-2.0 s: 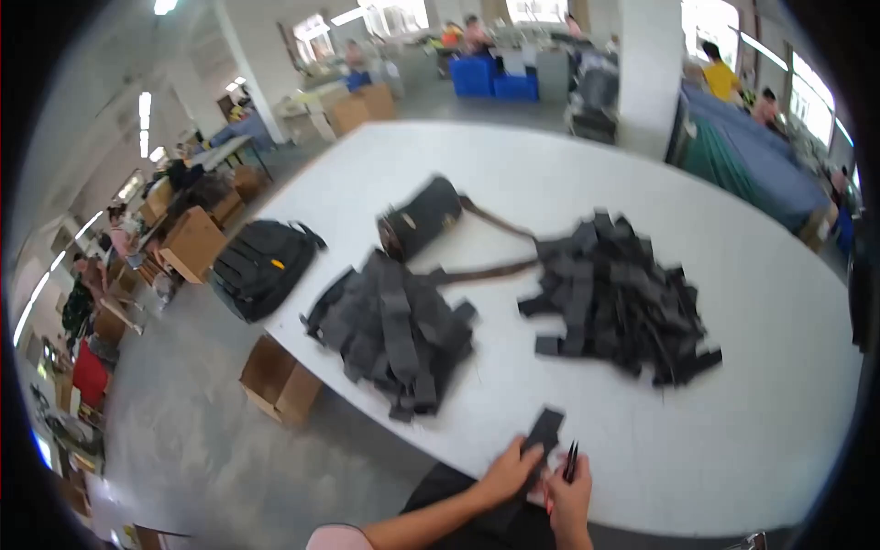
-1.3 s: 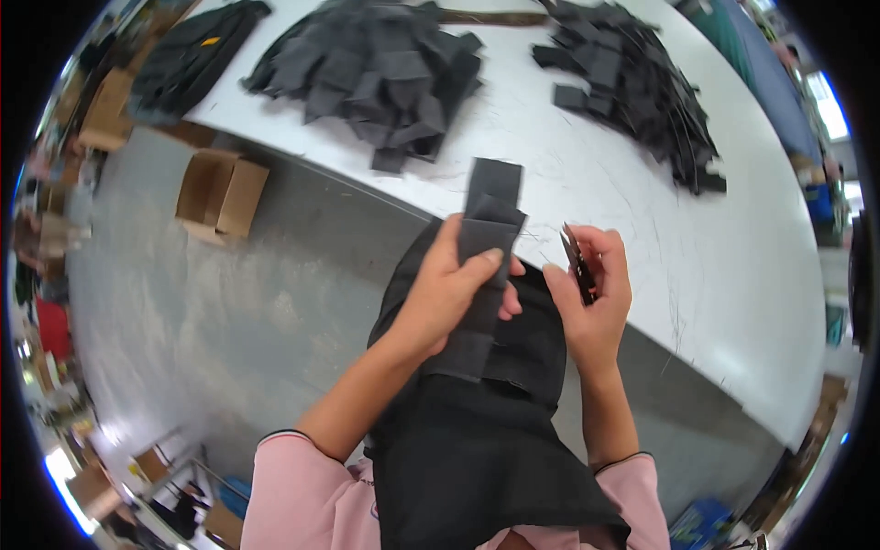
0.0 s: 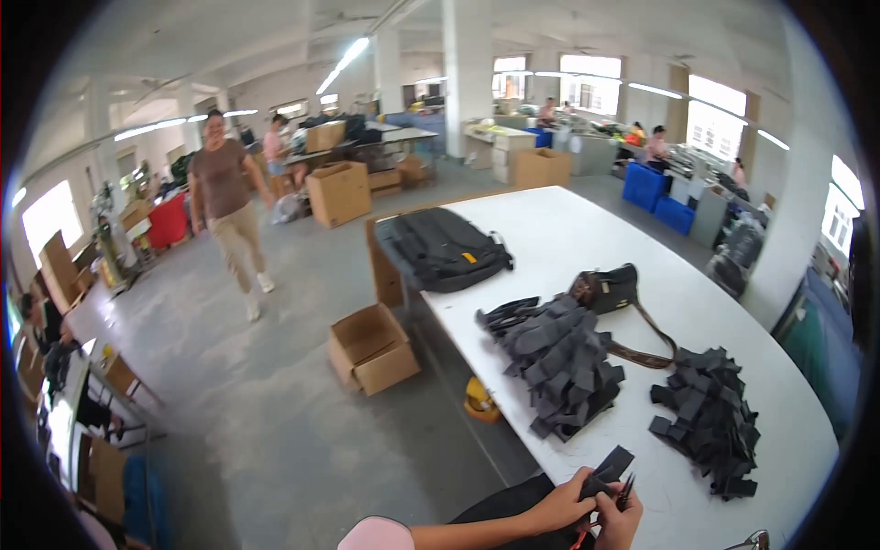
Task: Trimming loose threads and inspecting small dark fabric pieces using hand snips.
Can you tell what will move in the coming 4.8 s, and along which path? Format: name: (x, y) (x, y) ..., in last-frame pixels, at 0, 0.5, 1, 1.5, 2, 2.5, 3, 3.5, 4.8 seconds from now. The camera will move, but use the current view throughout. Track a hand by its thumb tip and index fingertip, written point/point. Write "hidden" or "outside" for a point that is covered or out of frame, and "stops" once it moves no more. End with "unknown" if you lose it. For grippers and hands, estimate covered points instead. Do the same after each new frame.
dark gray stitched fabric strap: (597, 481) (604, 479) (580, 454) (582, 469) (587, 472) (580, 479) (580, 488) (577, 491) (589, 488)
black thread snips with orange loop: (624, 494) (633, 482) (615, 480) (605, 480) (612, 482) (598, 476) (598, 481) (613, 495) (619, 504)
left hand: (599, 498)/(597, 475) (606, 487)/(611, 484) (585, 452)/(584, 461) (588, 466)/(586, 475) (591, 470)/(589, 479) (575, 461)/(587, 483) (579, 469)/(586, 491) (577, 473)/(582, 495) (592, 486)/(592, 489)
right hand: (604, 491)/(607, 485) (621, 474)/(620, 471) (606, 486)/(622, 472) (602, 486)/(616, 471) (608, 488)/(619, 474) (601, 486)/(610, 470) (598, 490)/(609, 474) (604, 497)/(617, 486) (611, 504)/(625, 495)

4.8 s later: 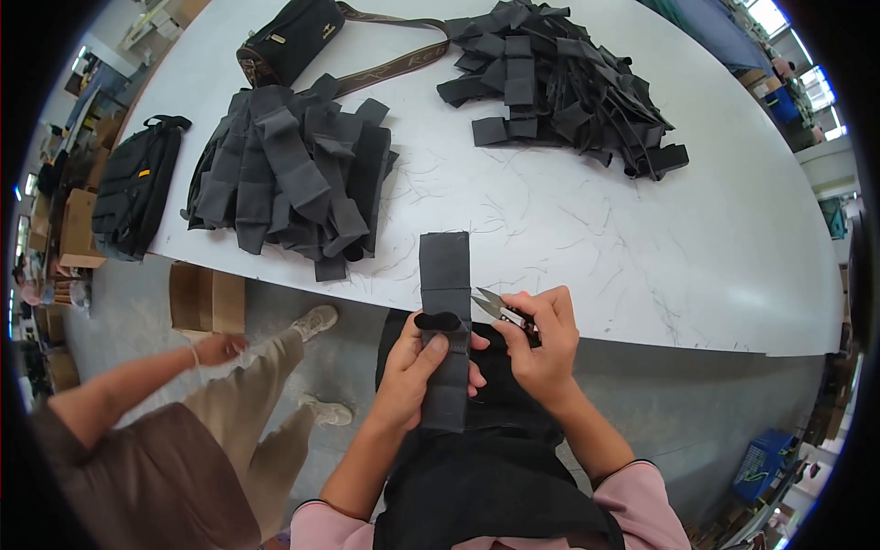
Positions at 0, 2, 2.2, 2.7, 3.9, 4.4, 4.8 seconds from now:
dark gray stitched fabric strap: (445, 330) (466, 337) (468, 337) (444, 315) (453, 348) (455, 359) (462, 352)
black thread snips with orange loop: (509, 315) (480, 319) (500, 316) (502, 346) (487, 350) (482, 361) (483, 358)
left hand: (443, 333)/(453, 318) (465, 354)/(461, 309) (463, 352)/(461, 311) (437, 319)/(445, 299) (461, 362)/(459, 334) (465, 376)/(466, 344) (468, 370)/(466, 343)
right hand: (499, 319)/(508, 300) (491, 326)/(485, 307) (498, 318)/(496, 298) (496, 354)/(503, 332) (497, 360)/(483, 337) (496, 368)/(479, 348) (495, 364)/(480, 346)

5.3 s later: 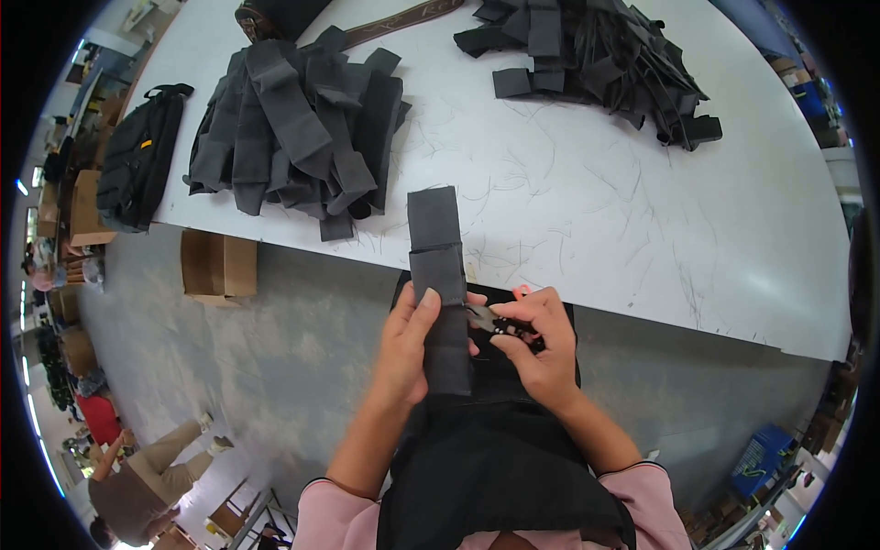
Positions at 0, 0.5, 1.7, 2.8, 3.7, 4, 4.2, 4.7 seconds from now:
dark gray stitched fabric strap: (441, 289) (459, 298) (432, 265) (428, 267) (424, 265) (421, 263) (425, 264) (419, 267)
black thread snips with orange loop: (499, 326) (504, 330) (510, 368) (495, 363) (479, 372) (486, 369) (478, 371) (507, 354)
left hand: (430, 286)/(454, 279) (441, 293)/(472, 291) (417, 256)/(437, 251) (404, 253)/(433, 253) (401, 255)/(432, 255) (396, 257)/(428, 255) stops
right hand: (495, 339)/(499, 310) (498, 338)/(501, 314) (506, 372)/(507, 351) (502, 372)/(501, 352) (484, 380)/(482, 361) (488, 379)/(486, 359) (483, 378)/(480, 360) (499, 363)/(505, 341)

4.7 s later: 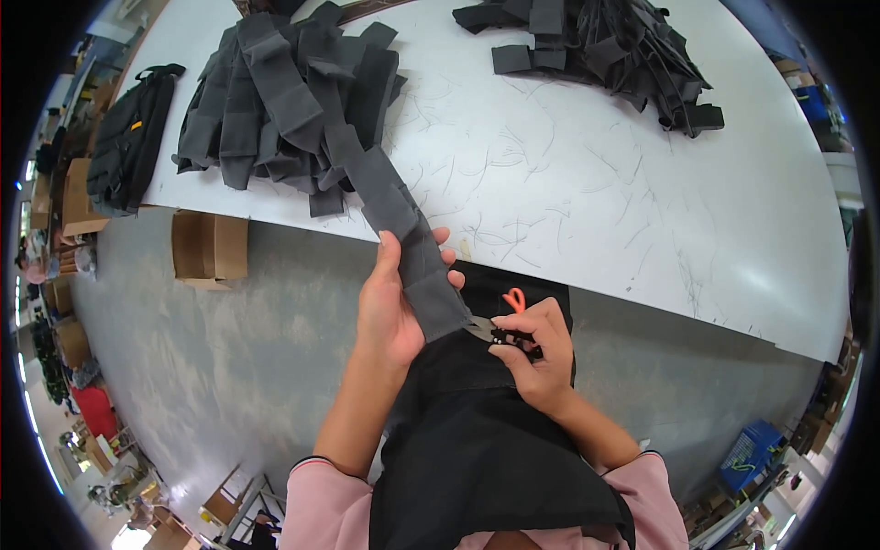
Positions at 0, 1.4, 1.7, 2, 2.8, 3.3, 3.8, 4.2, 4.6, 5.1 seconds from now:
dark gray stitched fabric strap: (410, 243) (443, 261) (448, 260) (450, 260) (456, 260) (458, 260) (482, 300) (483, 299) (469, 303) (478, 310)
black thread snips with orange loop: (502, 335) (509, 329) (503, 324) (507, 328) (510, 334) (484, 331) (538, 276) (515, 231) (523, 294) (544, 309)
left hand: (380, 232)/(421, 226) (428, 229)/(449, 234) (435, 232)/(455, 235) unknown
right hand: (493, 345)/(500, 321) (508, 338)/(514, 313) (510, 335)/(510, 314) (516, 340)/(515, 318) (509, 343)/(512, 320) (493, 343)/(495, 327) (517, 269)/(521, 252) (494, 245)/(493, 245) (517, 300)/(524, 271) (527, 315)/(542, 290)

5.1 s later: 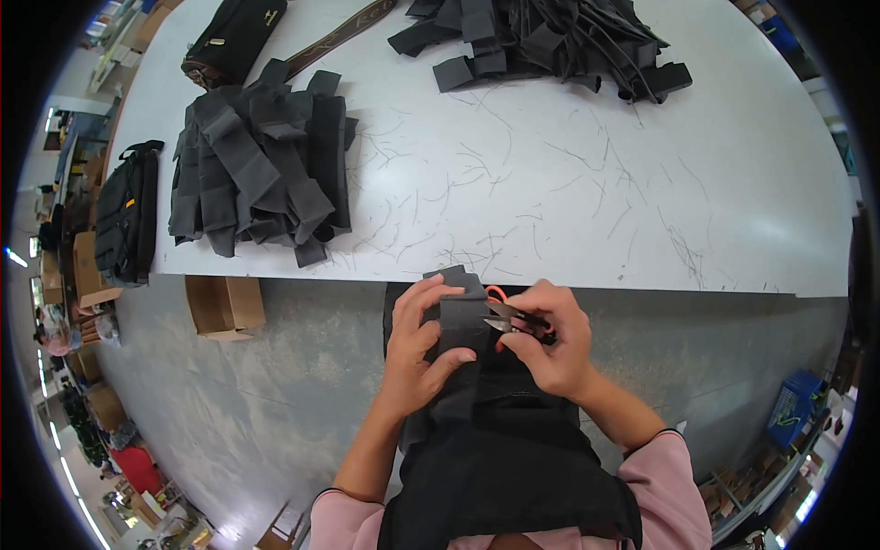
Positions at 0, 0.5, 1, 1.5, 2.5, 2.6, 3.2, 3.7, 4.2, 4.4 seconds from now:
dark gray stitched fabric strap: (461, 330) (463, 331) (466, 325) (480, 332) (476, 334) (477, 334) (464, 336) (463, 340) (454, 307) (472, 282)
black thread snips with orange loop: (517, 322) (497, 326) (505, 319) (528, 300) (508, 327) (509, 328) (532, 333) (520, 332) (497, 401) (524, 357)
left hand: (479, 353)/(437, 349) (480, 351)/(451, 348) (481, 343)/(458, 337) (489, 353)/(467, 349) (487, 351)/(479, 338) (486, 353)/(479, 339) (474, 339)/(466, 314) (472, 337)/(469, 315) (436, 241)/(449, 252) (426, 256)/(431, 239)
right hand: (503, 329)/(510, 304) (493, 340)/(497, 312) (498, 331)/(503, 299) (494, 303)/(495, 301) (513, 339)/(521, 316) (513, 339)/(521, 318) (529, 341)/(536, 319) (521, 343)/(524, 322) (496, 381)/(480, 361) (498, 343)/(492, 329)

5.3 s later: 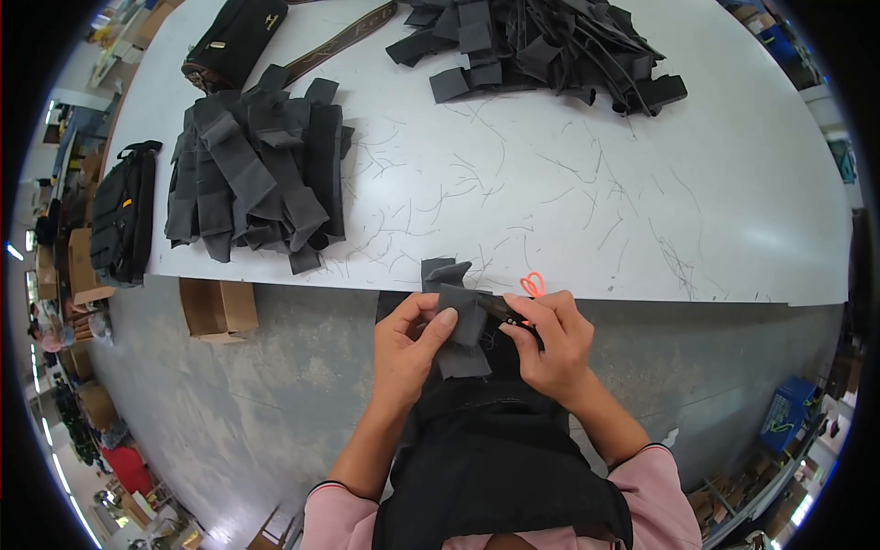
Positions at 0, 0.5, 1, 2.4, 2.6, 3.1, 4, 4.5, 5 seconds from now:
dark gray stitched fabric strap: (458, 316) (465, 318) (468, 319) (467, 330) (468, 331) (469, 331) (446, 314) (451, 319) (464, 329)
black thread snips with orange loop: (509, 315) (512, 319) (500, 318) (505, 328) (507, 332) (507, 327) (523, 334) (501, 340) (512, 350)
left hand: (454, 312)/(454, 302) (465, 318)/(466, 307) (468, 323)/(466, 315) (467, 334)/(473, 313) (466, 334)/(476, 311) (465, 334)/(477, 318) (434, 284)/(450, 290) (440, 290)/(457, 292) (455, 299)/(468, 309)
right hand: (509, 323)/(513, 297) (513, 326)/(519, 301) (506, 325)/(505, 301) (514, 338)/(507, 314) (513, 340)/(507, 315) (515, 341)/(512, 316) (511, 340)/(518, 315) (499, 347)/(497, 326) (507, 358)/(508, 334)

